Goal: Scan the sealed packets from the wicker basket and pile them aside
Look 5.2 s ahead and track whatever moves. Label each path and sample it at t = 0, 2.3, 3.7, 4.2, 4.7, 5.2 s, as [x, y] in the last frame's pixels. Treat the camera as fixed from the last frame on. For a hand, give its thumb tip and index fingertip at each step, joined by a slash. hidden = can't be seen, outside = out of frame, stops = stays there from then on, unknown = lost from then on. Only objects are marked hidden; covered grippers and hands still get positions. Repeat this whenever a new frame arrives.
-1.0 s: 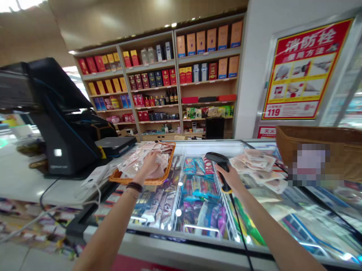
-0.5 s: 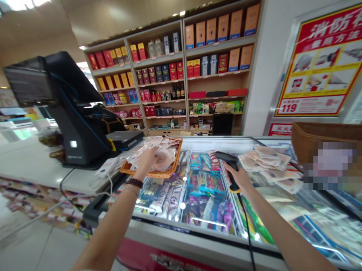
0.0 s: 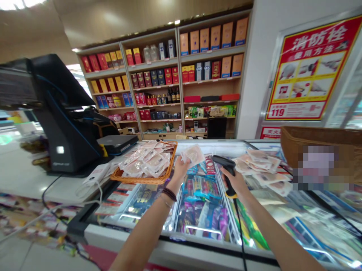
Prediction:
black handheld barcode scanner: [227, 166] [320, 186] [220, 165] [221, 165] [223, 165] [225, 165]
clear sealed snack packet: [193, 156] [250, 159] hidden hidden hidden hidden
clear sealed snack packet: hidden hidden [164, 161] [167, 161] [170, 167] [199, 155]
left hand: [191, 159]/[187, 155] [244, 159]/[242, 156] [167, 162]/[169, 162] [166, 164]/[162, 161] [168, 164]/[164, 163] [194, 155]/[192, 155]
right hand: [218, 167]/[225, 176] [302, 180]/[307, 197] [212, 166]/[218, 175] [212, 167]/[219, 175] unknown

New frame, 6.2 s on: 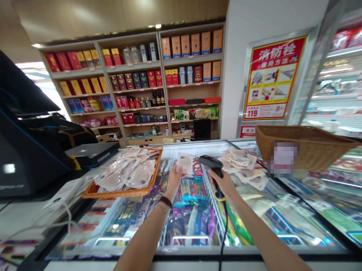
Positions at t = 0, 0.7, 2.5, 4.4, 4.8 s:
black handheld barcode scanner: [214, 166] [278, 178] [204, 169] [288, 183] [244, 176]
clear sealed snack packet: [185, 163] hidden [219, 164] hidden hidden
clear sealed snack packet: hidden hidden [173, 162] [225, 159] [220, 163]
right hand: [207, 169]/[213, 178] [264, 176]/[271, 189] [196, 171]/[203, 178] [275, 181]/[283, 195] unknown

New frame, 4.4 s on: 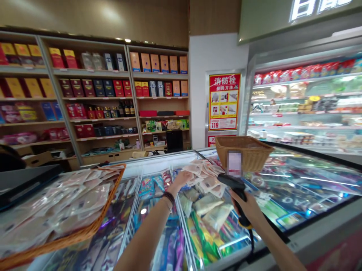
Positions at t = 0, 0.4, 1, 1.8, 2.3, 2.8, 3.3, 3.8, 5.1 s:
black handheld barcode scanner: [236, 188] [203, 188] [154, 189] [155, 191] [155, 190] [154, 191] [153, 193] [152, 197] [237, 183]
clear sealed snack packet: hidden hidden [95, 199] [116, 183] [135, 187] [134, 188] [133, 188] [130, 187] hidden
left hand: [192, 173]/[190, 176] [162, 181]/[165, 181] [86, 210]/[100, 191] [107, 182]/[107, 174] [126, 185]/[136, 185] unknown

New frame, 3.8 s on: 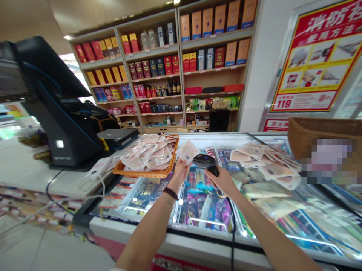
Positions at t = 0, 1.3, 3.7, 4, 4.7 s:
black handheld barcode scanner: [208, 164] [336, 180] [211, 157] [213, 157] [213, 161]
clear sealed snack packet: [188, 152] hidden [239, 155] stops
clear sealed snack packet: hidden hidden [145, 152] [183, 149] [188, 152]
right hand: [203, 169]/[209, 176] [317, 175]/[324, 192] [204, 161]/[211, 169] [207, 160]/[213, 167] [209, 166]/[215, 172]

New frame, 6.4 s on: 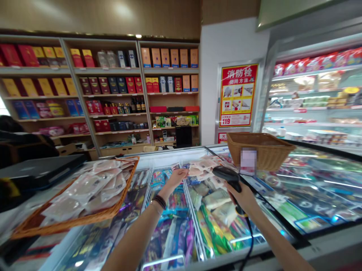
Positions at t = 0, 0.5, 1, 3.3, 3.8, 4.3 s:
black handheld barcode scanner: [230, 178] [188, 169] [158, 182] [186, 180] [225, 174] [253, 181]
clear sealed snack packet: hidden hidden [86, 183] hidden [173, 165] [196, 164]
left hand: [189, 171]/[188, 172] [124, 176]/[126, 172] [94, 189]/[76, 183] unknown
right hand: [224, 182]/[230, 192] [181, 174]/[188, 183] [151, 190]/[158, 195] [184, 187]/[191, 193] [220, 179]/[227, 188] [246, 182]/[253, 196]

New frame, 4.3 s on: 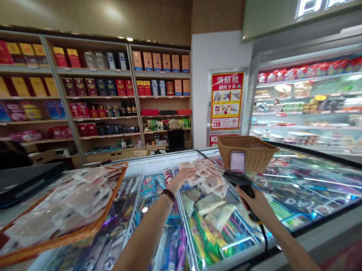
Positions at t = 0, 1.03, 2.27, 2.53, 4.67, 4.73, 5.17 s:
black handheld barcode scanner: [242, 184] [147, 189] [171, 183] [173, 186] [167, 182] [161, 182] [149, 192]
clear sealed snack packet: [187, 169] [180, 180] hidden hidden hidden hidden hidden
clear sealed snack packet: hidden [87, 198] [150, 179] [151, 183] hidden hidden hidden
left hand: [197, 169]/[195, 173] [98, 200]/[78, 191] [151, 184]/[147, 177] [151, 187]/[148, 179] unknown
right hand: [235, 186]/[242, 199] [143, 198]/[150, 203] [167, 191]/[175, 198] [172, 193]/[178, 199] [161, 189]/[169, 196] [154, 189]/[163, 195] [141, 200]/[150, 205]

